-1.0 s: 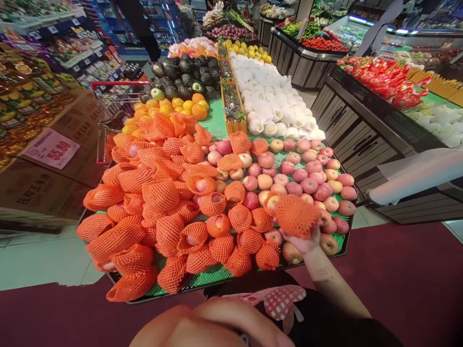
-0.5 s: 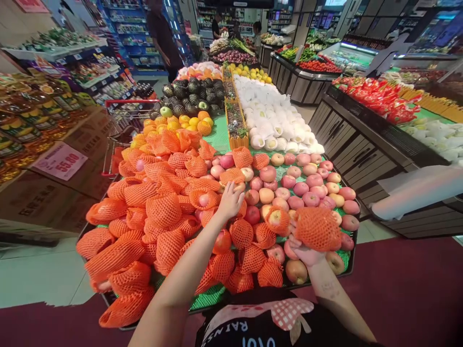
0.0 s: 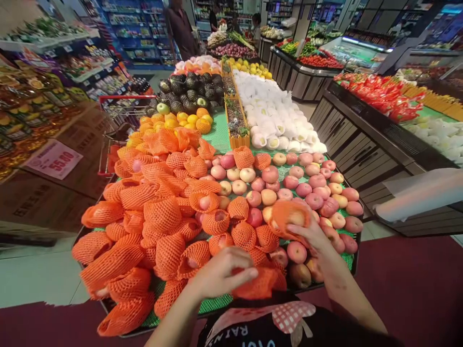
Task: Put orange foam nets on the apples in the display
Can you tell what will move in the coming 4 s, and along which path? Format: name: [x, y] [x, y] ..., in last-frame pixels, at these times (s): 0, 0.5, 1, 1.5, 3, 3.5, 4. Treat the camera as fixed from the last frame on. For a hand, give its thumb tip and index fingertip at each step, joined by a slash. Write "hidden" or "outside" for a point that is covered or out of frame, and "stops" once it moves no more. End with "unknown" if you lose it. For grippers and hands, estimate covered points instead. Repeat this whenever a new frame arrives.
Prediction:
apple wrapped in orange foam net: [291, 218] [265, 192] [261, 207] stops
orange foam net: [259, 281] [202, 290] [250, 241] [261, 285] hidden hidden hidden
left hand: [257, 263]/[246, 279] [186, 298]/[187, 314] [249, 273]/[248, 247] [255, 285]/[255, 264] [238, 269]/[235, 268] [252, 276]/[253, 277] [282, 290]/[277, 271]
right hand: [272, 222]/[281, 200] [262, 197]/[267, 186] [266, 220]/[264, 206] [277, 300]/[273, 291] unknown

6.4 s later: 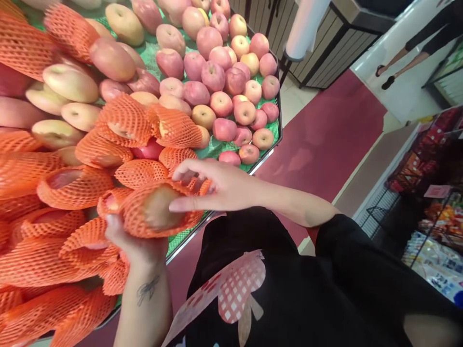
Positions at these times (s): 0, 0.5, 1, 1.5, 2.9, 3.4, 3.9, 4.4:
orange foam net: [159, 209] [195, 141] [166, 153] [168, 169] [186, 166] [195, 180] [137, 14] [139, 38]
yellowish-red apple: [161, 208] [198, 140] [170, 152] [170, 169] [188, 162] [205, 174] [147, 15] [143, 33]
left hand: [115, 210]/[162, 177] [192, 157]/[190, 160] [151, 177]/[151, 181] [193, 202]/[151, 175] [180, 148]/[188, 130] [191, 173]/[194, 168] [54, 182]/[81, 176] [35, 168]/outside
right hand: [168, 213]/[178, 186] [195, 154]/[195, 130] [166, 170]/[173, 134] [169, 144]/[171, 156] [193, 151]/[147, 132] [213, 192]/[183, 160] [133, 22]/outside [147, 50]/[121, 8]

